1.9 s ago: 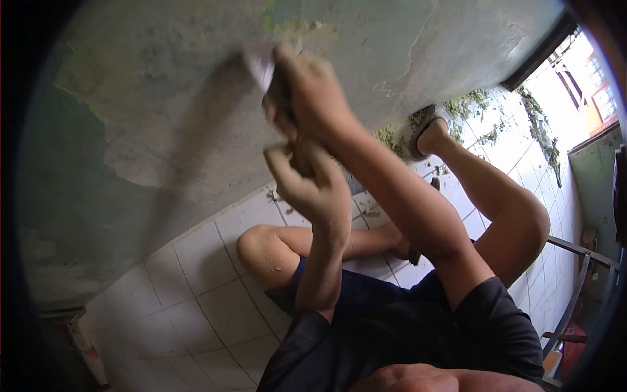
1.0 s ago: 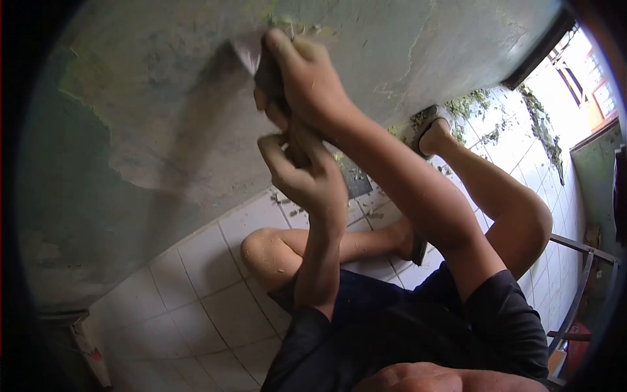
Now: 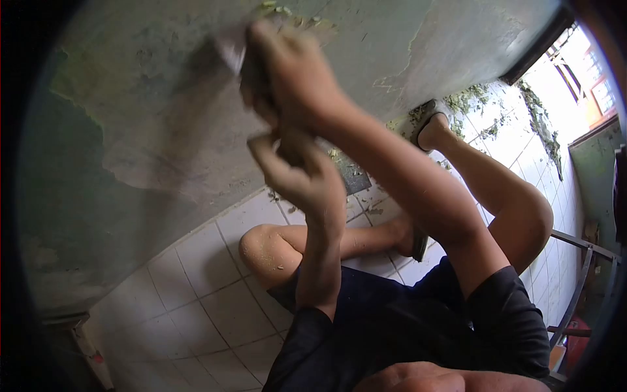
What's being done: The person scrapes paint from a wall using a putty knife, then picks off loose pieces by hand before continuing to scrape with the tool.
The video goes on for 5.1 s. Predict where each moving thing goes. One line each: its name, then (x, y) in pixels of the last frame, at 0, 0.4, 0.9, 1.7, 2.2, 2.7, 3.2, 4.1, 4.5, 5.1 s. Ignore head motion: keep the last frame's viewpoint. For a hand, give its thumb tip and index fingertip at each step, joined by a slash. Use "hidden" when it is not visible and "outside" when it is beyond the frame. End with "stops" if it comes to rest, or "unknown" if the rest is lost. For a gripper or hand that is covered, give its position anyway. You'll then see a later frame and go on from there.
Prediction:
wide metal putty knife with wooden handle: (257, 77) (268, 78) (275, 73) (279, 84) (280, 84) (293, 81) (309, 74) (327, 63) (323, 83) (333, 64)
left hand: (287, 121)/(284, 129) (296, 133)/(289, 145) (304, 129)/(298, 142) (309, 127)/(301, 140) (307, 127)/(300, 138) (313, 125)/(303, 138) (330, 121)/(319, 132) (345, 106)/(331, 120) (342, 120)/(339, 133) (351, 107)/(341, 117)
right hand: (258, 26)/(249, 69) (273, 33)/(262, 73) (273, 27)/(261, 63) (279, 36)/(269, 74) (281, 37)/(272, 75) (298, 38)/(284, 70) (311, 37)/(298, 68) (332, 23)/(316, 51) (324, 36)/(312, 66) (337, 18)/(321, 47)

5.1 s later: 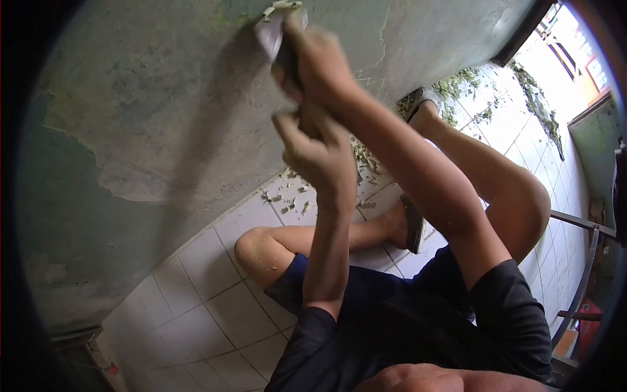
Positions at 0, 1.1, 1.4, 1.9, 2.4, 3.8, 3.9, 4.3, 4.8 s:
wide metal putty knife with wooden handle: (289, 65) (314, 53) (308, 59) (337, 41) (365, 105) (358, 143) (354, 148) (332, 167) (340, 163)
left hand: (311, 103)/(304, 115) (329, 88)/(321, 107) (322, 99)/(318, 114) (357, 89)/(343, 102) (312, 95)/(300, 111) (332, 127)/(346, 134) (325, 130)/(336, 135) (314, 139)/(318, 153) (320, 135)/(321, 152)
right hand: (287, 20)/(277, 50) (325, 14)/(304, 35) (317, 20)/(298, 42) (350, 2)/(325, 21) (337, 74)/(333, 96) (343, 133)/(339, 139) (335, 141)/(334, 147) (334, 181)/(334, 190) (345, 178)/(343, 193)

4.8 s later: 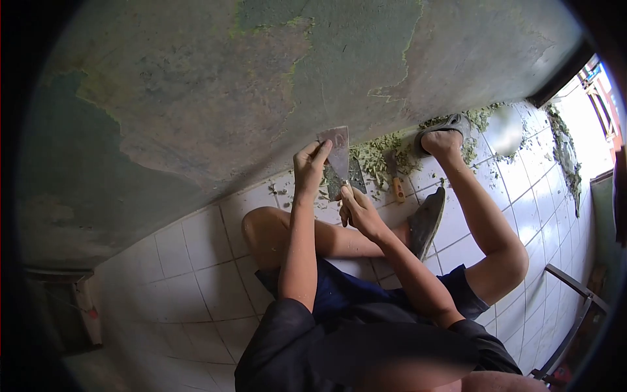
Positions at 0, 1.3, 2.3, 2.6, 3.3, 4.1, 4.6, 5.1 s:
wide metal putty knife with wooden handle: (342, 173) (361, 162) (359, 166) (362, 140) (336, 174) (307, 172) (305, 156) (296, 156)
left hand: (328, 143)/(326, 160) (350, 142)/(356, 154) (322, 134)/(341, 146) (307, 134)/(321, 143) (324, 141)/(317, 161) (302, 151)/(303, 161) (301, 148)/(302, 155) (293, 145)/(297, 151)
right hand: (343, 189)/(339, 202) (366, 177)/(361, 180) (354, 191)/(362, 182) (347, 157)/(358, 147) (335, 191)/(332, 196) (311, 182)/(304, 178) (308, 169)/(309, 154) (296, 160)/(291, 149)

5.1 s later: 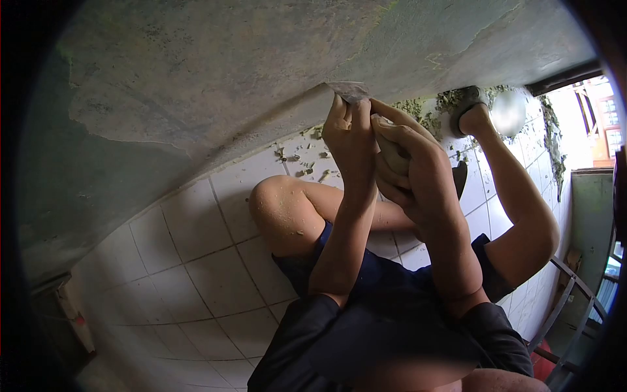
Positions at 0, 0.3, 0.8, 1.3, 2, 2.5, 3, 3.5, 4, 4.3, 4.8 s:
wide metal putty knife with wooden handle: (373, 120) (373, 118) (373, 113) (377, 99) (368, 107) (363, 110) (362, 139) (346, 143) (356, 142) (368, 125) (354, 124)
left hand: (363, 104)/(365, 112) (363, 103)/(360, 120) (351, 95)/(364, 116) (361, 90)/(377, 99) (352, 92)/(372, 102) (342, 96)/(362, 107) (346, 106)/(350, 114) (339, 106)/(346, 123) (352, 92)/(371, 98) (380, 95)/(365, 111) (360, 91)/(342, 103)
right hand: (393, 128)/(368, 110) (389, 127)/(366, 111) (386, 117)/(366, 110) (388, 86)/(402, 104) (376, 97)/(400, 128) (362, 99)/(370, 115) (370, 156)/(369, 141) (348, 179)/(355, 145) (357, 162)/(359, 164) (345, 148)/(351, 160) (352, 150)/(337, 159)

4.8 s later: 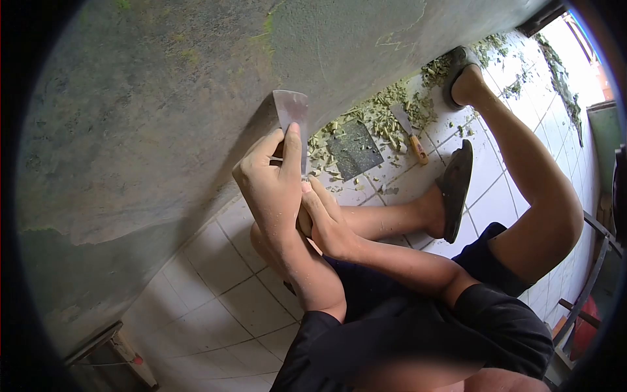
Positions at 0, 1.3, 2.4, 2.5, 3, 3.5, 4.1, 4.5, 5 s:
wide metal putty knife with wooden handle: (303, 163) (304, 155) (319, 146) (320, 147) (312, 160) (314, 157) (320, 148) (327, 140) (329, 143)
left hand: (295, 128)/(284, 145) (292, 117)/(286, 144) (301, 102)/(297, 130) (301, 103)/(295, 131) (302, 126)/(297, 154) (303, 129)/(297, 153) (310, 118)/(300, 146) (312, 108)/(308, 140) (308, 108)/(311, 142)
right hand: (306, 193)/(300, 201) (303, 176)/(304, 185) (322, 166)/(314, 175) (320, 168)/(316, 175) (310, 182)/(312, 186) (313, 176)/(315, 188) (317, 177)/(318, 172) (323, 162)/(327, 167) (323, 173)/(321, 163)

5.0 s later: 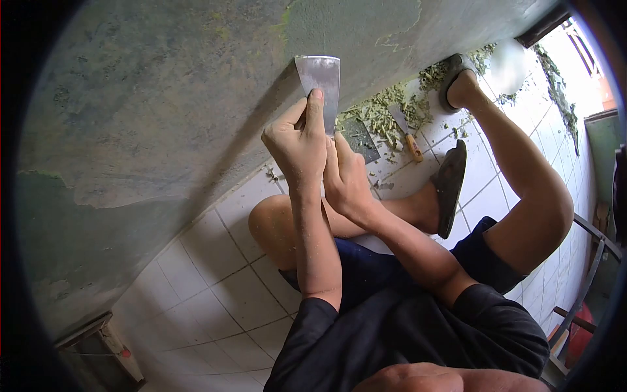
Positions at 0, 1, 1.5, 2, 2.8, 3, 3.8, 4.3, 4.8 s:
wide metal putty knife with wooden handle: (329, 125) (326, 120) (314, 137) (326, 119) (316, 124) (315, 123) (322, 133) (323, 127) (329, 124)
left hand: (313, 91)/(313, 122) (310, 90)/(313, 116) (302, 107)/(293, 137) (312, 86)/(314, 117) (299, 87)/(301, 120) (300, 85)/(300, 113) (316, 106)/(310, 122) (313, 98)/(310, 116) (321, 95)/(316, 114)
right hand: (323, 154)/(321, 146) (325, 138)/(327, 148) (312, 160)/(312, 162) (325, 136)/(334, 149) (315, 141)/(323, 157) (316, 142)/(308, 159) (321, 149)/(321, 168) (320, 142)/(316, 160) (327, 139)/(329, 155)

